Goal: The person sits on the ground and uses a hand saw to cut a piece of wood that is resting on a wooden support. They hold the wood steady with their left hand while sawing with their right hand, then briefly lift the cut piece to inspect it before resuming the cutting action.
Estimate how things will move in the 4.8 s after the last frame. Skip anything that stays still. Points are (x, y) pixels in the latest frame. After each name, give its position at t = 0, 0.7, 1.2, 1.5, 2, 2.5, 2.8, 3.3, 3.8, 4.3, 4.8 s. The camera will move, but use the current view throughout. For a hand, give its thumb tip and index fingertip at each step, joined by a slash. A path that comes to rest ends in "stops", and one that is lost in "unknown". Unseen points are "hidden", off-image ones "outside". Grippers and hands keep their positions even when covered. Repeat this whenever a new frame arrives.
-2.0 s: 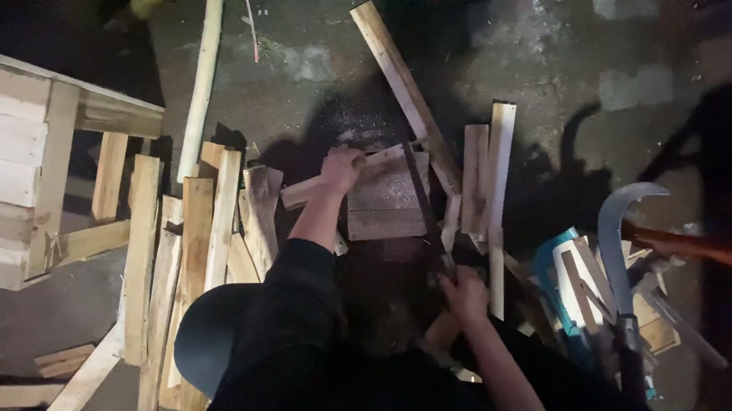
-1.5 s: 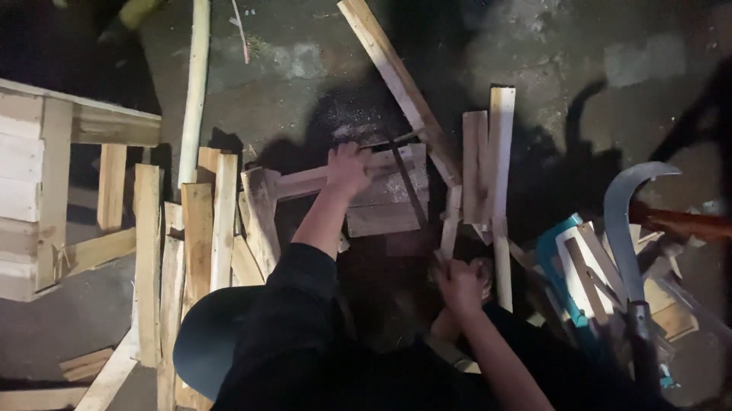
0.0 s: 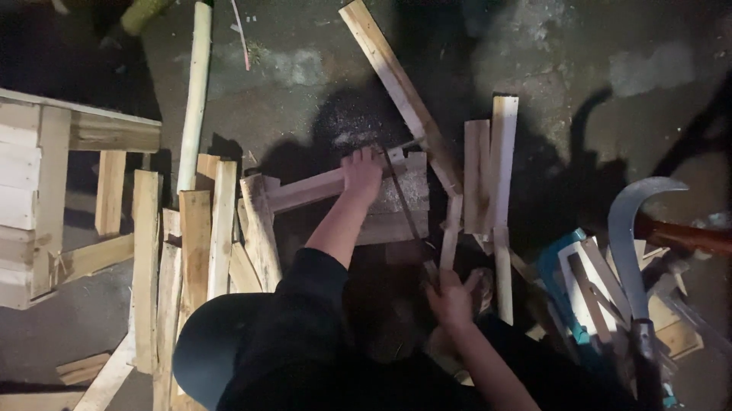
hand saw: (411, 220) (411, 211) (412, 216) (415, 216) (422, 218) (417, 217) (417, 212) (409, 185) (416, 214) (417, 220) (411, 195)
left hand: (377, 170)/(376, 166) (380, 169)/(381, 167) (374, 178)/(376, 170) (377, 176)/(381, 161) (376, 166)/(379, 155) (375, 167)/(376, 154) (382, 155)/(367, 154) (377, 166)/(378, 155) (375, 167)/(378, 158) (366, 173)/(370, 166) (373, 162)/(375, 158)
right hand: (429, 285)/(437, 268) (418, 270)/(437, 251) (425, 270)/(427, 243) (423, 268)/(430, 238) (427, 267)/(432, 230) (427, 268)/(432, 236) (427, 263)/(434, 231) (413, 225)/(420, 224) (425, 260)/(433, 233) (423, 264)/(432, 235) (413, 238)/(431, 252)

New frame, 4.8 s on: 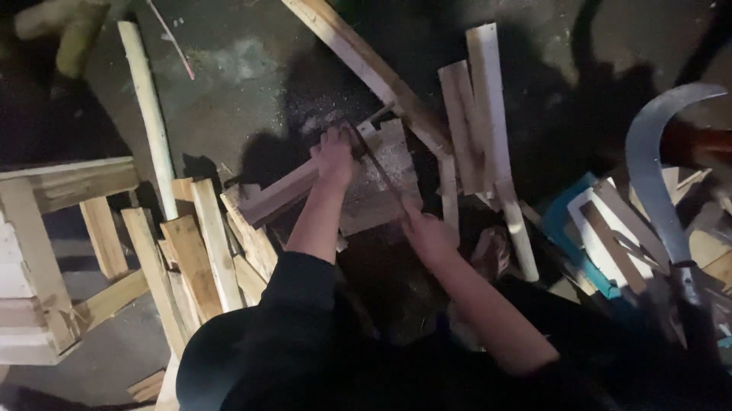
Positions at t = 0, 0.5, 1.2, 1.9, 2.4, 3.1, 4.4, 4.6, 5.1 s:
hand saw: (385, 178) (411, 197) (406, 202) (380, 168) (407, 213) (400, 198) (386, 178) (401, 205) (392, 187)
right hand: (397, 225)/(420, 235) (427, 246)/(432, 217) (424, 256)/(426, 222) (391, 208)/(397, 181) (425, 266)/(431, 233) (415, 246)/(420, 215) (400, 231)/(404, 201) (418, 255)/(422, 225) (403, 231)/(410, 203)

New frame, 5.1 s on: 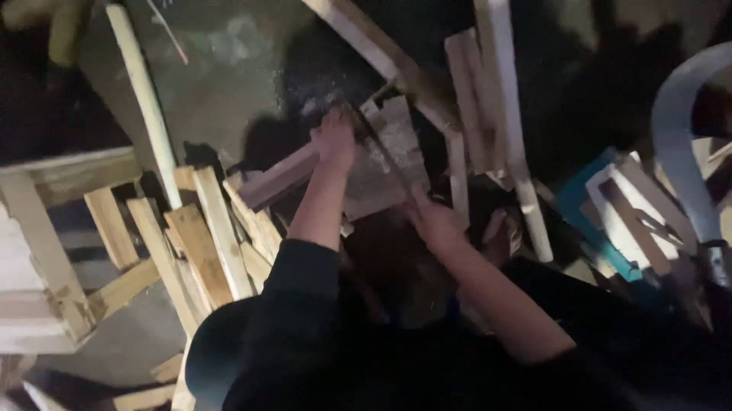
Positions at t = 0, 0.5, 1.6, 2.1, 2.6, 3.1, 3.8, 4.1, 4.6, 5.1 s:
hand saw: (393, 168) (385, 154) (441, 160) (444, 173) (444, 173) (444, 173) (444, 173) (444, 173) (444, 173) (442, 160)
wider pale wooden slat: (311, 159) (307, 156) (321, 178) (283, 230) (271, 295) (332, 216) (370, 214) (390, 192) (294, 183) (302, 219)
narrower pale wooden slat: (300, 159) (296, 156) (308, 186) (285, 279) (276, 356) (310, 316) (282, 229) (296, 238) stops
left hand: (342, 141)/(346, 116) (345, 125)/(346, 116) (358, 167)/(344, 134) (285, 210)/(239, 183) (207, 279)/(200, 262) (254, 240)/(252, 227) (331, 191)/(327, 178) (341, 178)/(336, 173) (318, 193)/(298, 172) (317, 219)/(308, 216)
right hand: (408, 213)/(415, 183) (396, 192)/(411, 188) (443, 212)/(458, 183) (495, 244)/(501, 239) (376, 290)/(375, 253) (379, 297)/(381, 285) (395, 280)/(381, 268) (401, 265)/(387, 251) (423, 229)/(425, 207) (445, 231)/(456, 221)

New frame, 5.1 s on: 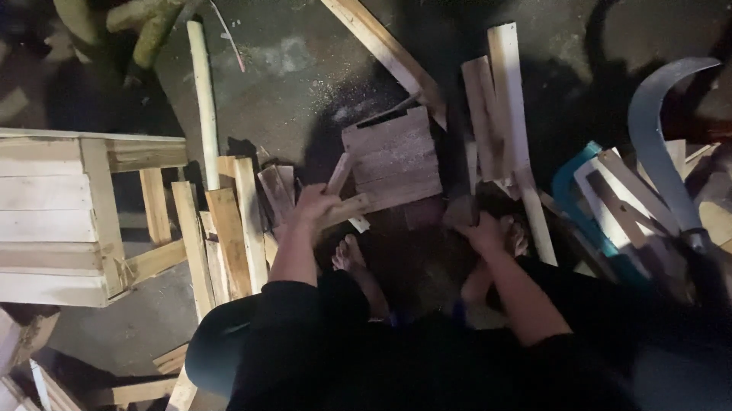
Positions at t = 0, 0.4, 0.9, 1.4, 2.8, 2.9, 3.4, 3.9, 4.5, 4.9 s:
hand saw: (455, 158) (455, 154) (447, 144) (416, 112) (402, 149) (399, 146) (402, 153) (399, 153) (400, 155) (391, 147)
wider pale wooden slat: (327, 200) (331, 186) (336, 180) (343, 160) (337, 160) (335, 159) (336, 161) (335, 160) stops
left hand: (340, 200)/(332, 199) (345, 183)/(343, 171) (353, 188)/(348, 169) (371, 150)/(359, 133) (368, 143)/(360, 129) (368, 136)/(362, 129) (366, 141)/(366, 144) (365, 140)/(366, 136) (365, 135)/(364, 131) (366, 136)/(367, 137)
right hand: (456, 223)/(466, 218) (461, 213)/(469, 205) (460, 203)/(469, 202) (440, 201)/(448, 175) (424, 202)/(423, 168) (424, 201)/(422, 172) (423, 207)/(423, 179) (422, 205)/(420, 178) (423, 205)/(418, 176) (412, 193)/(411, 177)

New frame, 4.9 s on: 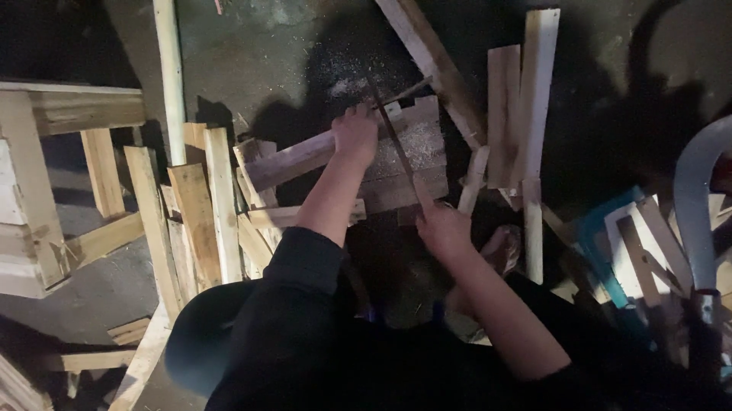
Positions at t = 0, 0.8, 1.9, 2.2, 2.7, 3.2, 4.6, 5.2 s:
hand saw: (401, 156) (412, 174) (396, 142) (403, 154) (424, 185) (413, 175) (399, 154) (425, 183)
right hand: (417, 211)/(419, 192) (440, 233)/(426, 202) (412, 196)/(406, 163) (418, 213)/(415, 181) (433, 239)/(437, 199) (431, 236)/(429, 197) (407, 204)/(408, 164) (429, 235)/(436, 197)

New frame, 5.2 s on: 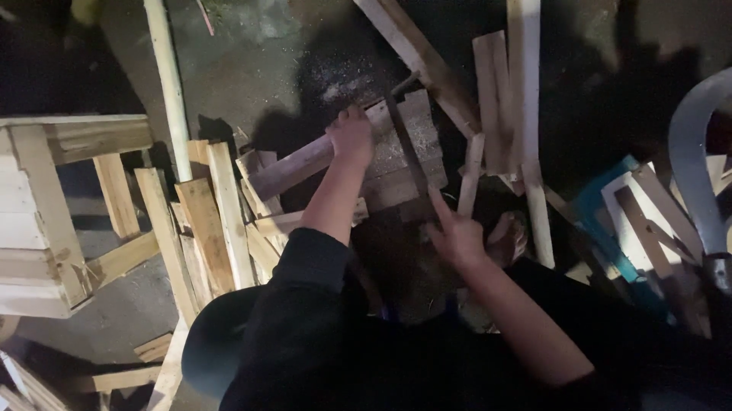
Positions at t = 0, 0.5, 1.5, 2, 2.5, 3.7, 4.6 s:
hand saw: (419, 174) (406, 167) (405, 167) (404, 164) (402, 161) (407, 174) (405, 171)
left hand: (359, 133)/(359, 119) (359, 129)/(360, 128) (358, 135)/(358, 123) (357, 137)/(357, 128) (356, 138)/(358, 131) (355, 138)/(354, 131) (358, 141)/(360, 134)
right hand: (428, 224)/(431, 185) (427, 221)/(421, 186) (428, 218)/(420, 184) (427, 214)/(415, 183) (439, 198)/(412, 178) (442, 223)/(421, 196) (433, 221)/(416, 196)

